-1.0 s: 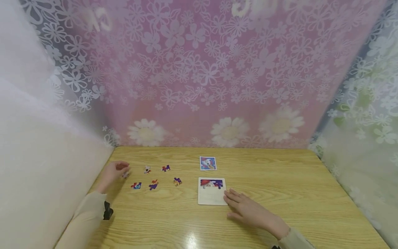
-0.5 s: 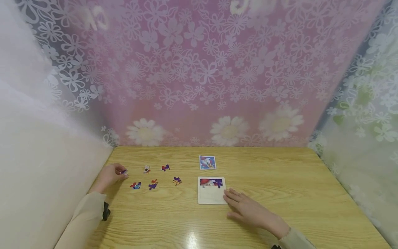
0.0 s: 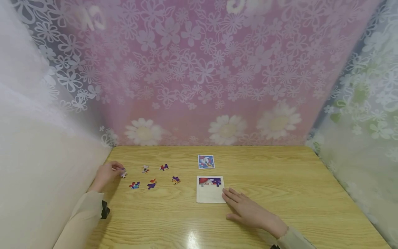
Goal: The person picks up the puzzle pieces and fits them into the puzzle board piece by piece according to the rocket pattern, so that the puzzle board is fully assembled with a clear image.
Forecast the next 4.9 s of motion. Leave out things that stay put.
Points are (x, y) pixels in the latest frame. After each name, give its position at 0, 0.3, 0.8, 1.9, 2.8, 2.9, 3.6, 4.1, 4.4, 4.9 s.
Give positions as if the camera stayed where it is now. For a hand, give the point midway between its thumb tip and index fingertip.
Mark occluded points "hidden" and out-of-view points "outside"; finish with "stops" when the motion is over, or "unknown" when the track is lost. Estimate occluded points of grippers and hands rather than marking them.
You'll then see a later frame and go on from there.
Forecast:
white and purple puzzle piece: (123, 173) (127, 169) (145, 163) (178, 169) (200, 184) (203, 185) stops
left hand: (129, 170) (134, 164) (151, 159) (184, 164) (203, 180) (205, 182) (206, 185) (208, 186) stops

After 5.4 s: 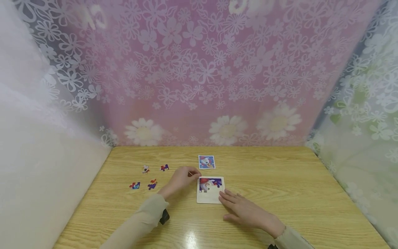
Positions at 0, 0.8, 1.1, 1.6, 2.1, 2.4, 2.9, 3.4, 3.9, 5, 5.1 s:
white puzzle piece with dark spot: (146, 169) (146, 169) (146, 169) (146, 169) (146, 168) (148, 166) (159, 162) (180, 166) (198, 173) (211, 190) (211, 190)
left hand: (205, 175) (173, 158) (159, 158) (152, 167) (151, 166) (152, 160) (164, 158) (185, 161) (203, 167) (217, 186) (216, 187)

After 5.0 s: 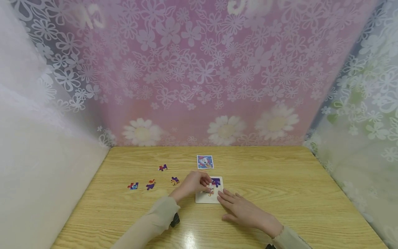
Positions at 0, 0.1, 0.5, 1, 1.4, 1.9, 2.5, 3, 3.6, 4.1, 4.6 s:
left hand: (215, 186) (215, 187) (216, 189) (215, 188) (215, 189) (215, 187) (204, 171) (184, 158) (169, 166) (169, 167) (173, 160)

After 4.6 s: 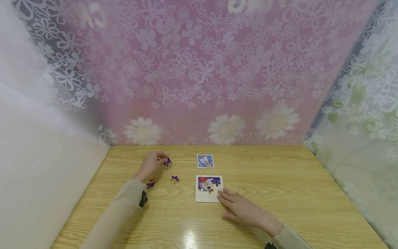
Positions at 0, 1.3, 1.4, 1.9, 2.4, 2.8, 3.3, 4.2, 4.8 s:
purple and red puzzle piece: (167, 163) (213, 173) (215, 176) (217, 186) stops
left hand: (173, 159) (219, 169) (221, 172) (224, 182) (223, 185) (223, 185) (222, 186) (215, 173) (191, 162)

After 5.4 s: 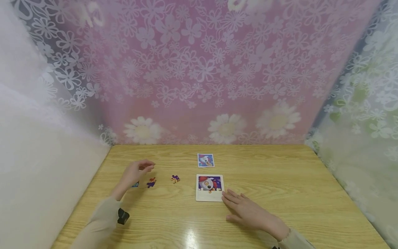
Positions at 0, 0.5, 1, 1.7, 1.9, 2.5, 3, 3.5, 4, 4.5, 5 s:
blue and red puzzle piece: (136, 185) (135, 183) (134, 183) (136, 179) (138, 176) (154, 171) (168, 170) (187, 175) (202, 189) (202, 195) (202, 194)
left hand: (159, 166) (142, 180) (140, 184) (142, 178) (145, 175) (159, 167) (175, 165) (194, 171) (208, 184) (210, 190) (209, 189)

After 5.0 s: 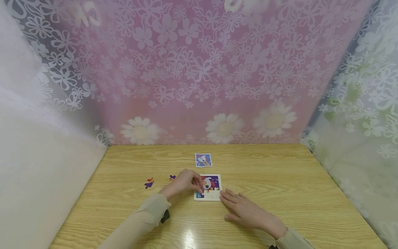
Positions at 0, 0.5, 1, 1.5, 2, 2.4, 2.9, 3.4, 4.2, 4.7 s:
left hand: (207, 189) (206, 190) (206, 190) (206, 188) (203, 183) (203, 185) (200, 180) (184, 172) (156, 181) (153, 183)

